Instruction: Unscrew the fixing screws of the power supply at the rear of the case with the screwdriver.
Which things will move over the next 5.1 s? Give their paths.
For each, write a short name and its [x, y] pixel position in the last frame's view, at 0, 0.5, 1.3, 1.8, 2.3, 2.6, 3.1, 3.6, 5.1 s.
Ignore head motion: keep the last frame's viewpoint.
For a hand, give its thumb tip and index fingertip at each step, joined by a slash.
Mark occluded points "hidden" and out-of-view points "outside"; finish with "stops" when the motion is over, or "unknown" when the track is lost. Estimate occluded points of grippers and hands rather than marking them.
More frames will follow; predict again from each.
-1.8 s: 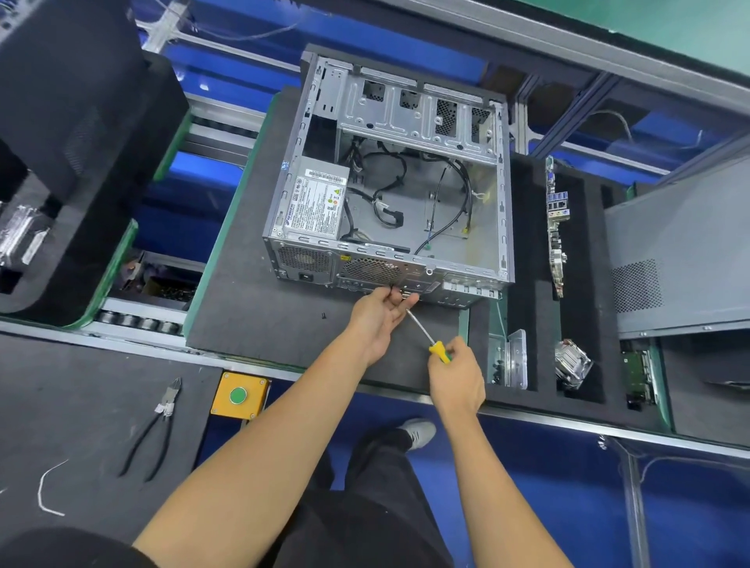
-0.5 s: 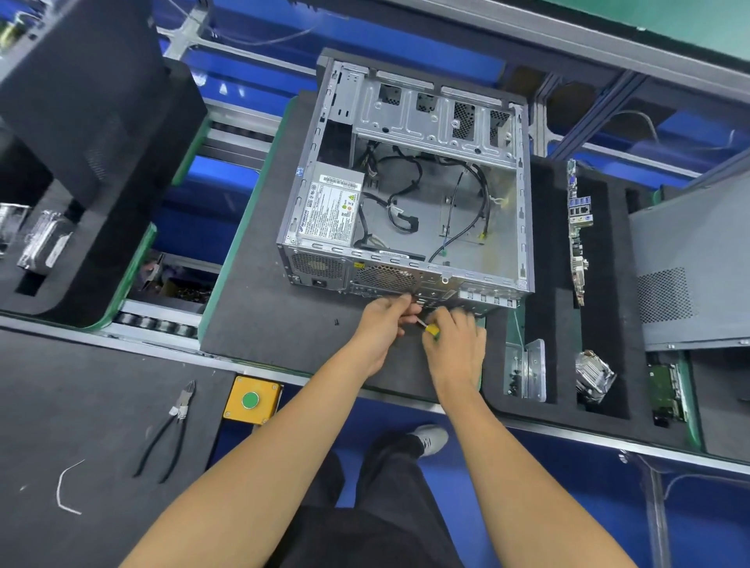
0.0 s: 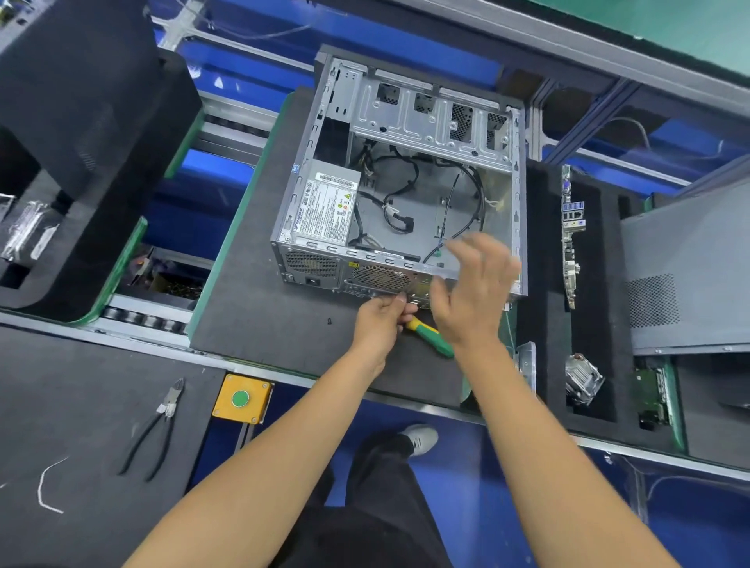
green and yellow screwdriver: [420, 329] [420, 329] [420, 329] [420, 329] [420, 329] [434, 341] [346, 359] [334, 350] [336, 350]
left hand: [400, 294]/[406, 303] [399, 298]/[404, 305] [336, 313]/[337, 310] [324, 319]/[322, 306] [421, 324]/[385, 324] [414, 310]/[392, 314] [352, 306]/[360, 310] [344, 296]/[351, 298] [349, 296]/[359, 297]
right hand: [438, 276]/[447, 242] [393, 279]/[408, 272] [396, 275]/[414, 268] [396, 278]/[405, 273] [395, 277]/[400, 264] [395, 276]/[395, 261] [383, 273]/[368, 246] [369, 275]/[368, 242] [368, 273]/[365, 248]

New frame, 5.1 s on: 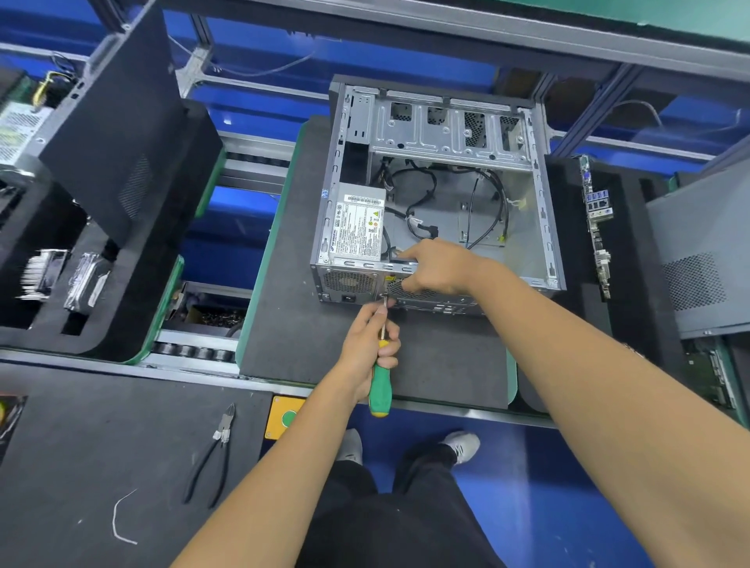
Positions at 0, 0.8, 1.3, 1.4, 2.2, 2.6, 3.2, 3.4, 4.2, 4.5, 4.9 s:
left hand: [385, 309]/[395, 308] [389, 304]/[392, 323] [392, 309]/[383, 321] [389, 307]/[384, 322] [387, 303]/[384, 315] [382, 300]/[393, 310] stops
right hand: [403, 285]/[396, 261] [405, 285]/[394, 263] [405, 286]/[394, 257] [405, 285]/[395, 256] [405, 286]/[393, 258] [401, 283]/[389, 257] [391, 363]/[393, 368] [393, 369]/[374, 389] [381, 372]/[371, 384] [378, 379]/[375, 382] [381, 378]/[372, 383]

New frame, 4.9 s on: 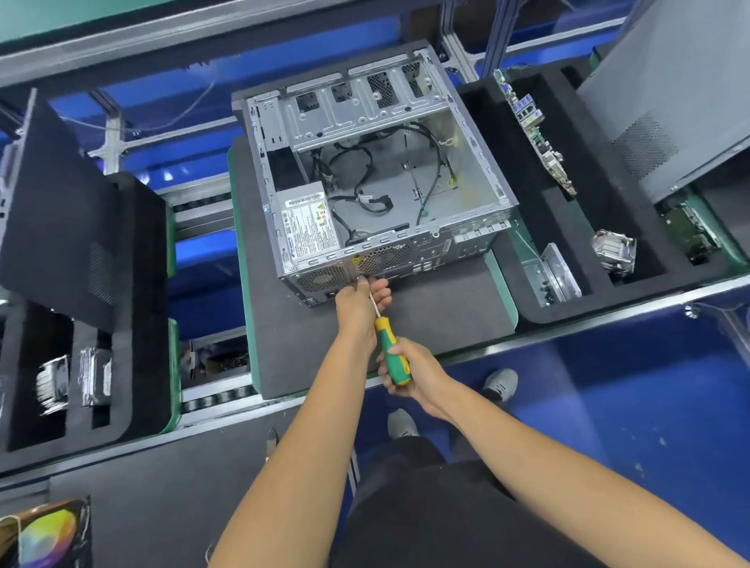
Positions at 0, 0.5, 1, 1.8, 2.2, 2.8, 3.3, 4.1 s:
right hand: [388, 352]/[381, 360] [394, 348]/[388, 352] [399, 343]/[384, 360] [394, 343]/[380, 359] [395, 339]/[382, 354] [387, 339]/[389, 342] [379, 340]/[385, 345] [387, 342]/[397, 343]

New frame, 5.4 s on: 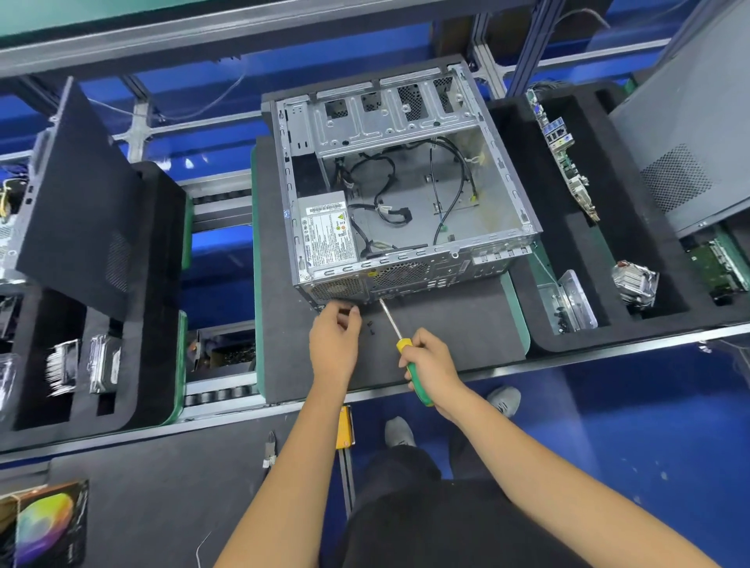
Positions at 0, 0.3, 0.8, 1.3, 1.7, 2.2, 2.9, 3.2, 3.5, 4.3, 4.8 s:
green and yellow screwdriver: [407, 353] [407, 353] [394, 356] [380, 344] [382, 342] [379, 339] [389, 346] [387, 345] [398, 341] stops
left hand: [353, 310]/[354, 314] [357, 326]/[357, 316] [381, 319]/[383, 323] [376, 296]/[381, 288] [378, 294]/[383, 284] [375, 293]/[379, 280] [385, 288]/[379, 304] [378, 284]/[382, 303] [375, 286]/[394, 294] [378, 278]/[392, 290] [373, 282]/[395, 288]
right hand: [402, 353]/[413, 356] [403, 355]/[414, 358] [386, 354]/[403, 357] [384, 259]/[366, 222] [387, 270]/[365, 254] stops

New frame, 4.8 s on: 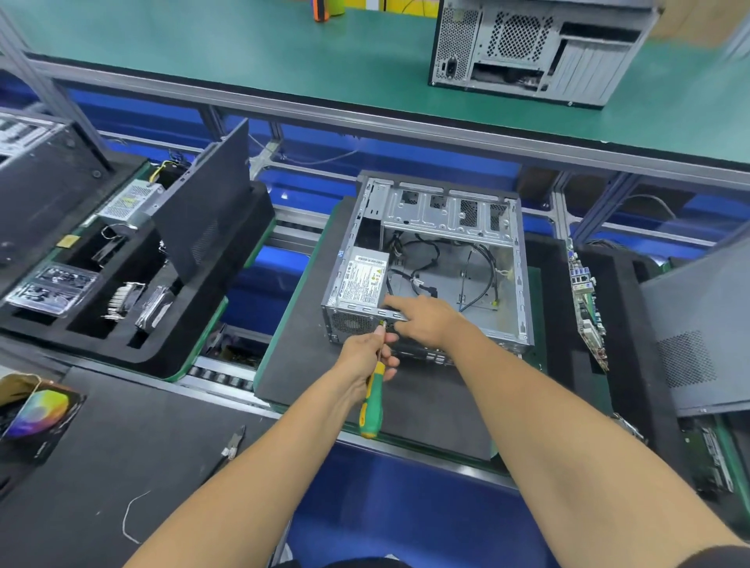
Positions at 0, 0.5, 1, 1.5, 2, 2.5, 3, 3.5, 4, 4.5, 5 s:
left hand: [382, 328]/[396, 340] [389, 332]/[381, 342] [386, 330]/[387, 340] [386, 325]/[386, 338] [385, 329]/[382, 340] [386, 330]/[395, 340] [394, 331]/[387, 340] [389, 330]/[389, 343] [382, 329]/[397, 340] [390, 334]/[383, 343] [379, 329]/[396, 341]

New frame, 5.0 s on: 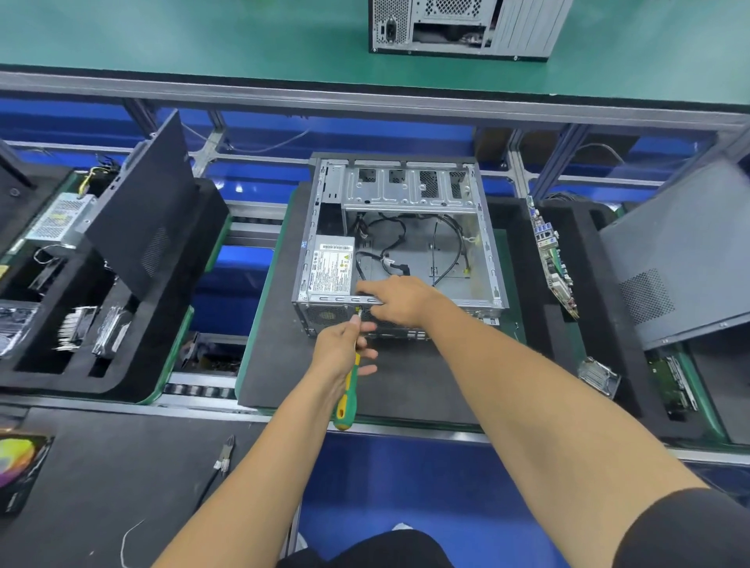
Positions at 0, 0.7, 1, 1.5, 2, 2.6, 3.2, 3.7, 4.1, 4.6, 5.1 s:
green and yellow screwdriver: [350, 375] [363, 374] [354, 374] [362, 375] [355, 377] [349, 376] [359, 376] [316, 394] hidden hidden hidden
left hand: [356, 317]/[374, 326] [363, 316]/[370, 332] [356, 318]/[373, 325] [361, 316]/[368, 329] [367, 320]/[361, 325] [351, 314]/[362, 318] [363, 313]/[368, 318] [348, 333]/[350, 338] [340, 355]/[333, 360] [333, 354]/[326, 359] [281, 319]/[292, 326]

